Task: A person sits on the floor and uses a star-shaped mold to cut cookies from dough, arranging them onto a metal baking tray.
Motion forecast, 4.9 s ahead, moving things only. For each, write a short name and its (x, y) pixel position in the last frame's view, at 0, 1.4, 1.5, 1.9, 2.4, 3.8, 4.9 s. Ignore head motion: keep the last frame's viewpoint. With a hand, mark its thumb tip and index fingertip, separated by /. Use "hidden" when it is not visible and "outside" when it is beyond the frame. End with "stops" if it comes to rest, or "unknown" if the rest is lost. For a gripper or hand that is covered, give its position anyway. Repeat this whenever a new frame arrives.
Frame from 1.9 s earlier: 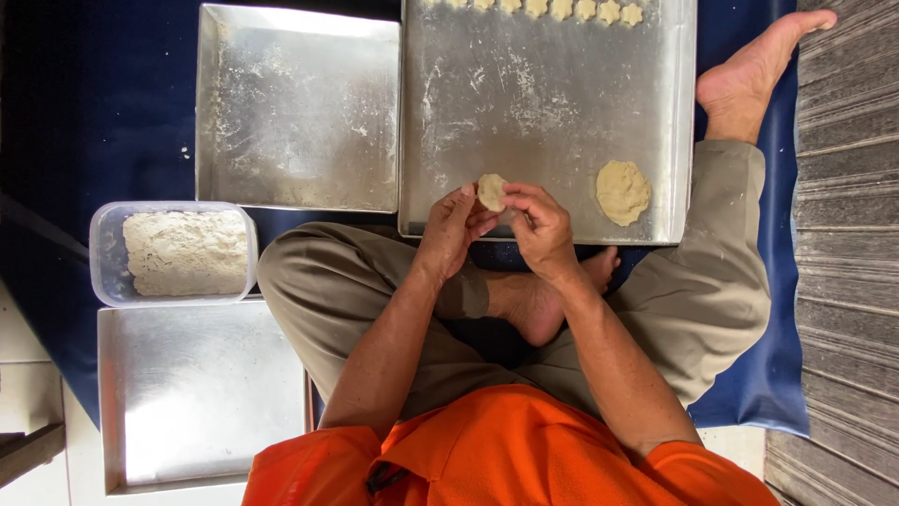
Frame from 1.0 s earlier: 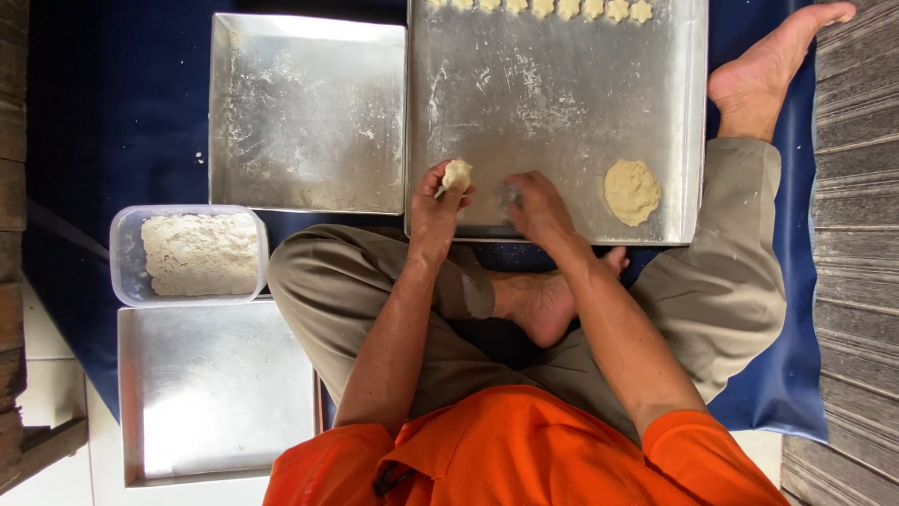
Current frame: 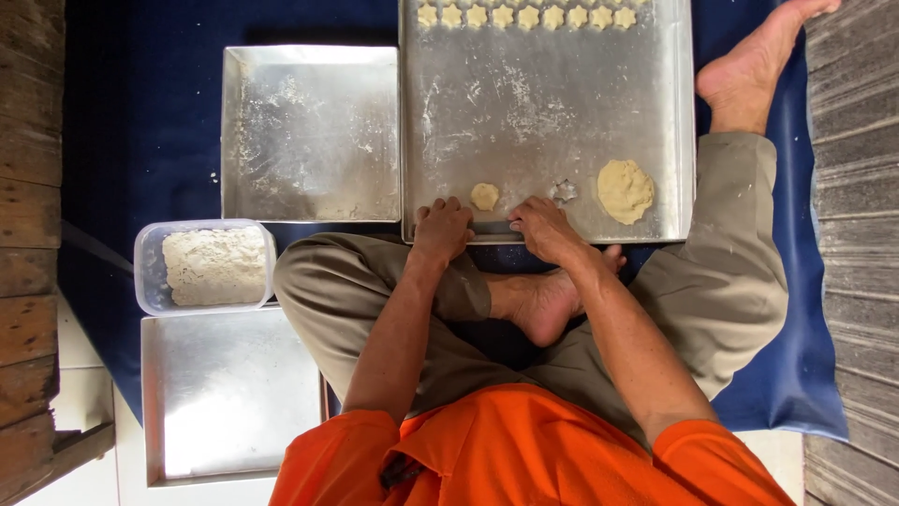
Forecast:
thin gray rolling pin: (490, 228) (486, 197) (487, 197) (486, 208) (485, 205) (487, 198) (484, 209)
left hand: (471, 236)/(465, 226) (484, 211)/(468, 170) (484, 211)/(469, 172) (472, 220)/(469, 185) (471, 209)/(463, 181) (466, 183)/(456, 162) (462, 202)/(449, 174)
right hand: (517, 222)/(513, 220) (502, 175)/(509, 156) (503, 178)/(510, 159) (506, 199)/(513, 177) (506, 197)/(516, 174) (505, 178)/(514, 151) (508, 196)/(517, 170)

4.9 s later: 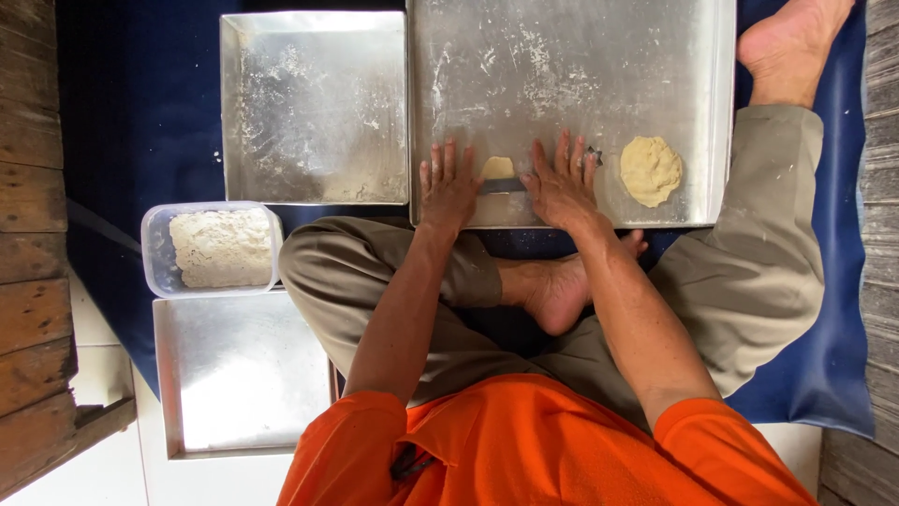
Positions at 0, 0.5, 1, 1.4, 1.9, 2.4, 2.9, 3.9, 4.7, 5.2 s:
thin gray rolling pin: (501, 186) (505, 163) (499, 174) (496, 158) (497, 179) (497, 191) (490, 160) (509, 203) stops
left hand: (478, 178)/(465, 148) (494, 154)/(476, 116) (489, 186)/(466, 152) (477, 145)/(461, 111) (474, 169)/(460, 149) (479, 185)/(460, 158) (471, 133)/(457, 109) (488, 175)/(482, 147) (500, 165)/(494, 165) (507, 166)/(503, 167)
right hand: (527, 172)/(538, 143) (525, 136)/(535, 108) (527, 154)/(540, 129) (526, 129)/(541, 97) (520, 158)/(536, 132) (515, 205)/(523, 174) (500, 159)/(516, 128) (529, 211)/(527, 187) (534, 201)/(529, 191) (534, 201)/(529, 191)

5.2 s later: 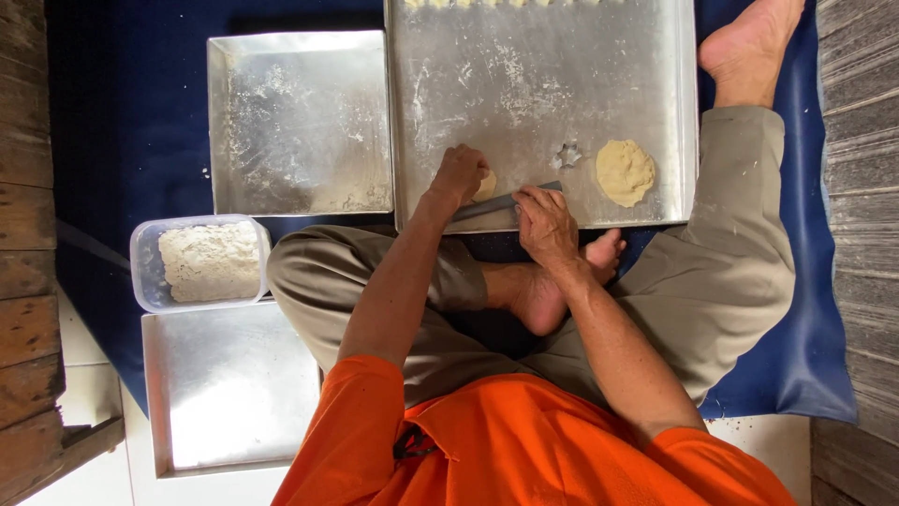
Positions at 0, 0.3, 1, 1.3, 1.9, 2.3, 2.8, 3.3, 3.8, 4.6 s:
small piece of dough: (483, 183) (476, 184) (480, 183) (421, 133) (348, 136) (347, 137) (336, 146) stops
metal star-shaped cookie cutter: (566, 155) (566, 155) (566, 155) (566, 155) (566, 155) (566, 155) (561, 171) (425, 165) (338, 134) (341, 142)
thin gray rolling pin: (494, 202) (493, 202) (494, 207) (487, 207) (472, 211) (476, 212) (489, 214) stops
left hand: (490, 171)/(486, 172) (475, 165)/(476, 168) (475, 172)/(474, 166) (413, 121)/(417, 112) (325, 145)/(322, 129) (341, 138)/(329, 137) (323, 135)/(316, 138) (412, 168)/(411, 153) (326, 131)/(328, 125) (300, 136)/(304, 128)
right hand: (516, 204)/(511, 194) (516, 203)/(511, 193) (515, 202)/(513, 193) (514, 201)/(510, 192) (501, 214)/(499, 191) (502, 213)/(500, 193) (554, 191)/(560, 167) (426, 181)/(434, 148) (446, 195)/(449, 173) (456, 198)/(457, 183)

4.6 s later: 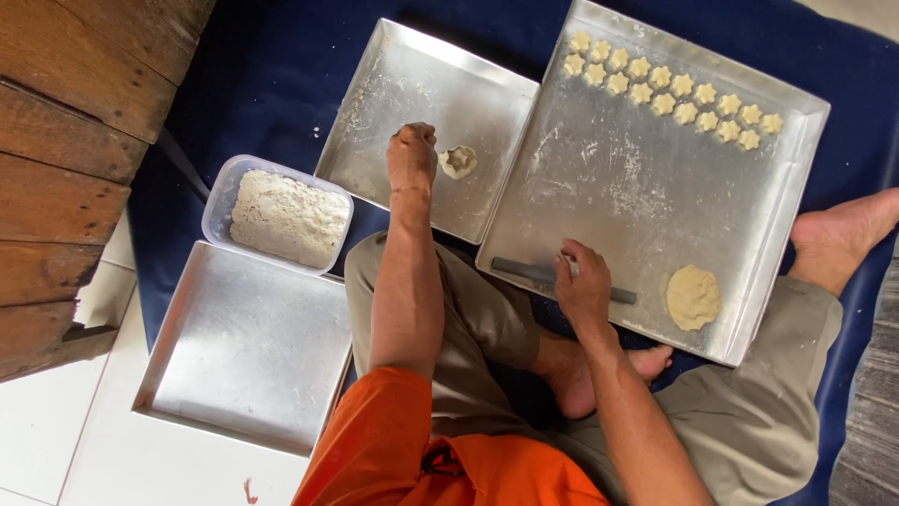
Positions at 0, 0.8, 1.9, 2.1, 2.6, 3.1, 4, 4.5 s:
small piece of dough: (458, 162) (446, 155) (454, 160) (453, 161) (451, 166) (441, 156) (448, 153) (449, 150)
left hand: (427, 138)/(432, 133) (439, 147)/(428, 146) (448, 155)/(427, 152) (438, 150)/(427, 150) (443, 143)/(431, 152) (419, 159)/(414, 130) (423, 165)/(422, 126) (420, 167)/(421, 125)
right hand: (558, 255)/(564, 242) (450, 160)/(452, 142) (461, 160)/(462, 154) (460, 159)/(462, 156) (461, 168)/(458, 153) (446, 161)/(439, 146) (455, 156)/(448, 141) (455, 155)/(449, 137)

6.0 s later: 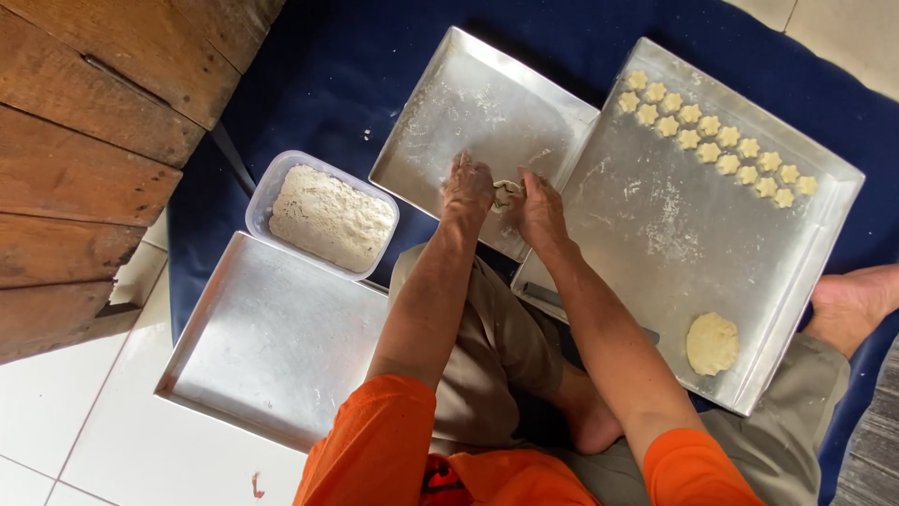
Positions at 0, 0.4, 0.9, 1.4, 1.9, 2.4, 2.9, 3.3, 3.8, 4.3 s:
small piece of dough: (504, 195) (503, 198) (579, 226) (599, 280) (598, 284) (596, 283) (605, 286) (604, 296) (586, 304) (586, 304)
metal star-shaped cookie cutter: (504, 195) (503, 197) (582, 226) (604, 280) (603, 284) (602, 282) (613, 284) stops
left hand: (482, 181)/(481, 165) (494, 199)/(484, 183) (569, 218)/(572, 209) (586, 263)/(589, 260) (592, 267)/(589, 271) (590, 270)/(589, 270) (600, 284)/(602, 292) (605, 268)/(602, 286) (588, 285)/(594, 250) (558, 271)/(581, 260)
right hand: (513, 200)/(519, 168) (513, 208)/(512, 185) (590, 230)/(594, 212) (621, 289)/(630, 275) (609, 293)/(623, 282) (604, 292)/(622, 277) (609, 295)/(619, 286) (616, 305)/(623, 298) (613, 299)/(630, 279) (621, 296)/(635, 279)

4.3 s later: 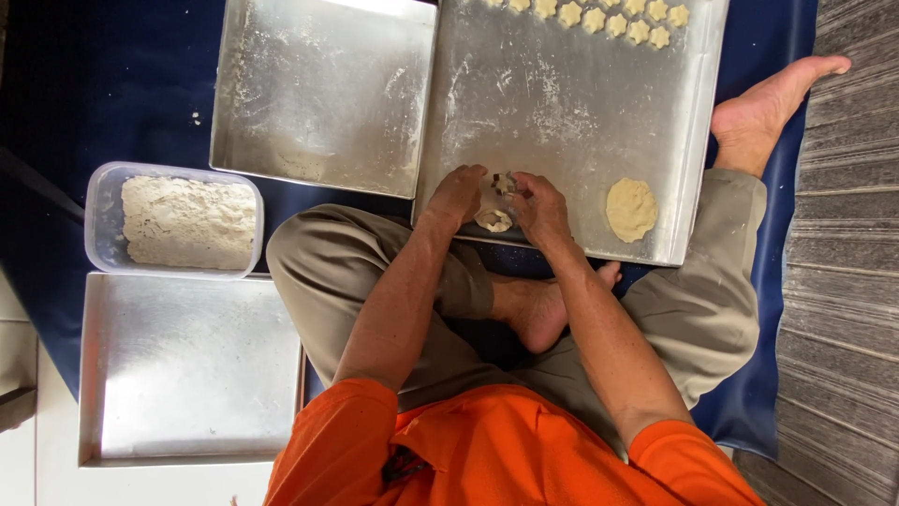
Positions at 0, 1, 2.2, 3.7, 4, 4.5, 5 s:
metal star-shaped cookie cutter: (503, 184) (490, 207) hidden hidden hidden hidden hidden
star-shaped dough cookie: (501, 184) (489, 192) (670, 63) (680, 47) stops
left hand: (462, 195)/(479, 175) (472, 161)/(472, 151) (509, 130)/(514, 115) (506, 145)/(510, 132) (499, 147)/(507, 132) (485, 171)/(486, 152) (464, 196)/(468, 171)
right hand: (509, 197)/(514, 175) (490, 201)/(496, 180) (670, 67)/(705, 50) (686, 51)/(701, 42) (685, 49)/(703, 36) (645, 115)/(662, 96) (665, 208)/(659, 199)

